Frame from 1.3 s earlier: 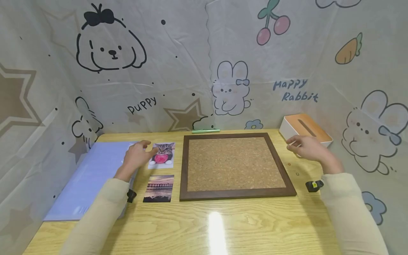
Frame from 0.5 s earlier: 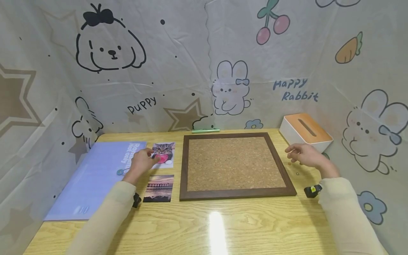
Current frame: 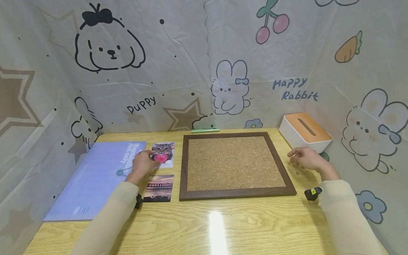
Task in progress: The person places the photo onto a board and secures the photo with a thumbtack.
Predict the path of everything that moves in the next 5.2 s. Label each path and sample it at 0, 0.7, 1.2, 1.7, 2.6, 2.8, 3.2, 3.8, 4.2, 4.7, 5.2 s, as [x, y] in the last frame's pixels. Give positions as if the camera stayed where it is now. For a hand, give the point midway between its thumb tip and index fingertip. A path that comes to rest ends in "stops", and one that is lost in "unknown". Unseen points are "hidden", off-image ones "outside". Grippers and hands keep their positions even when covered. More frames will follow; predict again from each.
cat photo with pink heart: [163, 155] [165, 156] [165, 156] [166, 156] [164, 156] [164, 156] [164, 154] [171, 149] [182, 150] [197, 157] [202, 163]
red thumbtack: [289, 163] [289, 163] [288, 163] [288, 163] [288, 161] [288, 161] [285, 159] [271, 151] [261, 151] [246, 148] [232, 150]
left hand: [158, 157] [158, 158] [158, 159] [160, 158] [157, 158] [156, 158] [157, 155] [163, 150] [173, 152] [188, 158] [194, 163]
right hand: [287, 156] [286, 162] [286, 162] [285, 161] [287, 160] [286, 159] [283, 157] [270, 151] [259, 148] [245, 145] [231, 147]

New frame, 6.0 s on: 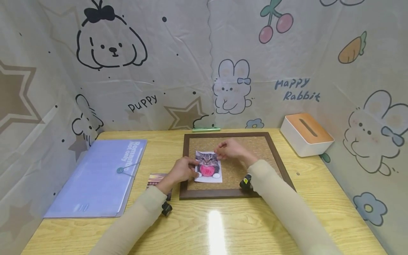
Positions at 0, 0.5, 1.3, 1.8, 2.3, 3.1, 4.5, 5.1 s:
sunset bridge photo: [156, 180] [156, 180] [156, 180] [156, 180] [156, 180] [156, 180] [156, 180] [162, 190]
left hand: [199, 169] [199, 169] [199, 169] [200, 169] [199, 170] [196, 165] [158, 172] [156, 180]
right hand: [215, 151] [210, 152] [210, 152] [210, 152] [210, 152] [222, 151] [258, 150] [273, 154]

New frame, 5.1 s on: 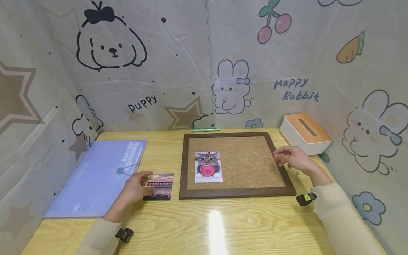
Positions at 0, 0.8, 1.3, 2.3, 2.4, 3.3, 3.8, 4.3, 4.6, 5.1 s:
sunset bridge photo: [159, 187] [159, 187] [161, 185] [166, 169] [169, 168] [209, 159] [228, 158] [241, 162] [246, 163] [248, 165]
small dark thumbtack: [298, 174] [298, 174] [298, 173] [295, 168] [294, 164] [279, 153] [269, 150] [262, 151] [258, 151] [250, 155]
left hand: [156, 180] [154, 185] [153, 182] [157, 167] [160, 165] [201, 156] [219, 156] [233, 158] [236, 160] [238, 161]
right hand: [272, 153] [285, 160] [295, 167] [293, 165] [291, 163] [278, 152] [267, 150] [260, 149] [256, 149] [249, 153]

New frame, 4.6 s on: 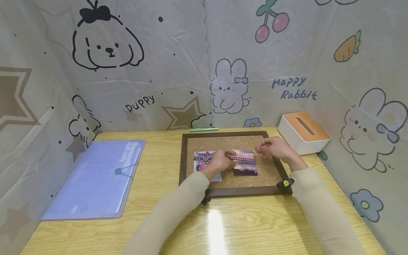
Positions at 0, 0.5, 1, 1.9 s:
small dark thumbtack: [256, 150] [249, 154] stops
right hand: [255, 148] [248, 152] stops

